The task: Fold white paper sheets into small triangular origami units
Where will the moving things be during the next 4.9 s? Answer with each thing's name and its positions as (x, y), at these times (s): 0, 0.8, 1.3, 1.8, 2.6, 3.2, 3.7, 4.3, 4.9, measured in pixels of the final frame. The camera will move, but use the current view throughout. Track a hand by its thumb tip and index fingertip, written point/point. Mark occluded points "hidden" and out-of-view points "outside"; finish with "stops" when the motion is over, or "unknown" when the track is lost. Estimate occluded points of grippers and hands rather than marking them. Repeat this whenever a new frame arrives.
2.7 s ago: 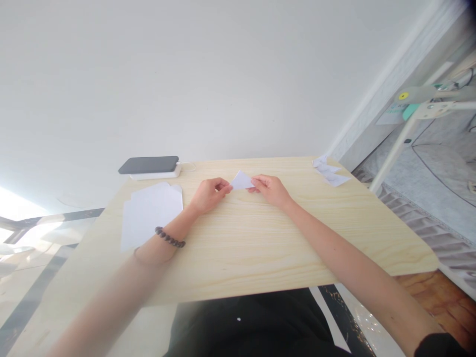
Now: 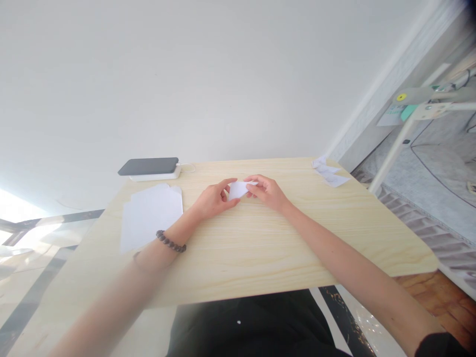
folded white paper: (239, 189) (240, 185) (244, 193) (240, 195) (237, 201) (236, 198) (234, 199) stops
left hand: (237, 200)/(236, 181) (241, 200)/(237, 178) (236, 189)/(240, 188) (236, 184)/(237, 198) (236, 187)/(235, 198) (234, 187)/(237, 194) (233, 186)/(235, 189) stops
right hand: (249, 188)/(245, 182) (248, 189)/(243, 189) (248, 193)/(250, 195) (241, 198)/(241, 189) (245, 196)/(246, 193) (248, 191)/(244, 189) (239, 194)/(241, 199) stops

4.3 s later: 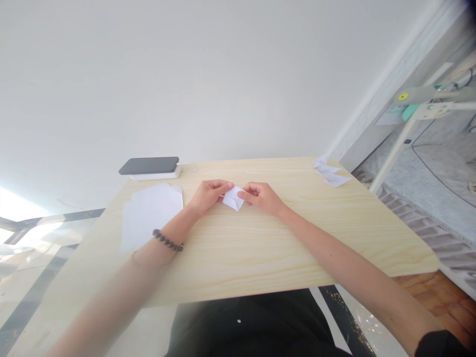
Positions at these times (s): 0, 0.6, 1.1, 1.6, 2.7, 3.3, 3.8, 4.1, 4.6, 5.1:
folded white paper: (234, 198) (232, 196) (232, 197) (233, 198) (237, 191) stops
left hand: (233, 185)/(235, 188) (231, 183)/(234, 186) (231, 185)/(234, 187) (233, 186)/(235, 189) (235, 191)/(237, 192) (239, 199)/(237, 198) (240, 200)/(237, 200) (240, 200)/(236, 199) (235, 188)/(238, 198) (239, 199)/(235, 201)
right hand: (240, 195)/(242, 198) (241, 193)/(244, 200) (242, 193)/(243, 199) (243, 193)/(242, 201) (247, 188)/(250, 199) (246, 188)/(249, 200) (247, 187)/(249, 197) (247, 188)/(249, 199) (246, 188)/(253, 200) (246, 190)/(253, 202)

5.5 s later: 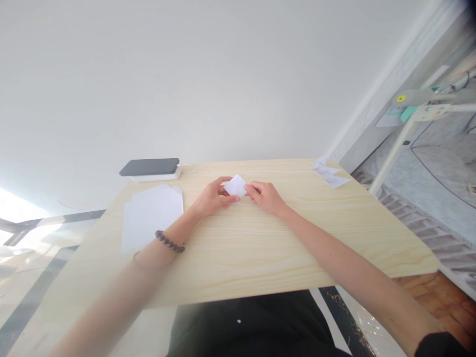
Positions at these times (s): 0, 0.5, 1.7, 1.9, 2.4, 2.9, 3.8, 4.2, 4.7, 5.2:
folded white paper: (236, 186) (237, 184) (238, 198) (238, 197) (239, 197) (238, 192) stops
left hand: (239, 199)/(236, 182) (238, 196)/(235, 176) (240, 205)/(241, 193) (241, 205)/(241, 194) (242, 205)/(241, 193) (240, 203)/(240, 191) (237, 199)/(228, 195) stops
right hand: (247, 187)/(250, 198) (248, 187)/(251, 199) (249, 195)/(244, 196) (249, 195)/(248, 198) (255, 197)/(251, 201) unknown

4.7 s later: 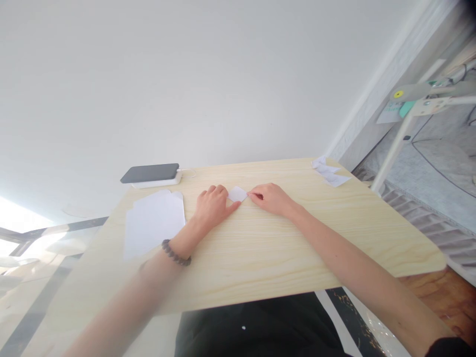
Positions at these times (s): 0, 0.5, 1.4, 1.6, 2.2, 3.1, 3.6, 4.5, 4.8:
left hand: (238, 201)/(228, 198) (239, 202)/(229, 198) (238, 206)/(238, 188) (238, 208)/(238, 188) (235, 200)/(240, 195) (233, 191)/(236, 189) (234, 193)/(234, 192) (235, 193)/(235, 184) (234, 193)/(236, 189)
right hand: (254, 195)/(261, 204) (253, 195)/(261, 203) (253, 197)/(257, 204) (252, 198)/(251, 200) (248, 198)/(244, 200) (252, 187)/(246, 189) stops

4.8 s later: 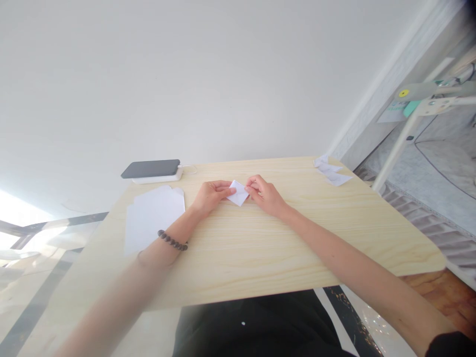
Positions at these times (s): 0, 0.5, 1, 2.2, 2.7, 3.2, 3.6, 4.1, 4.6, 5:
right hand: (249, 189)/(248, 188) (246, 192)/(245, 193) (246, 194)/(254, 203) (245, 193)/(254, 202) (246, 192)/(254, 201) (246, 192)/(257, 201) (249, 189)/(259, 198) (247, 192)/(255, 201) (245, 196)/(252, 204) (248, 190)/(254, 200)

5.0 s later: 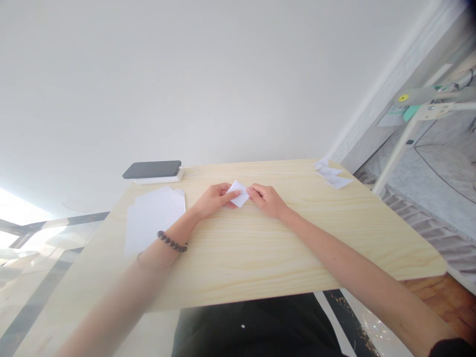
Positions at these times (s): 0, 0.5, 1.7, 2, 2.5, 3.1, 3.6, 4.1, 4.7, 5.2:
right hand: (249, 192)/(255, 202) (249, 192)/(256, 203) (247, 194)/(256, 203) (247, 195)/(253, 204) (245, 197)/(249, 206) (246, 197)/(249, 205) (246, 194)/(251, 204) (249, 191)/(254, 201) (248, 196)/(245, 190) (247, 196)/(247, 196)

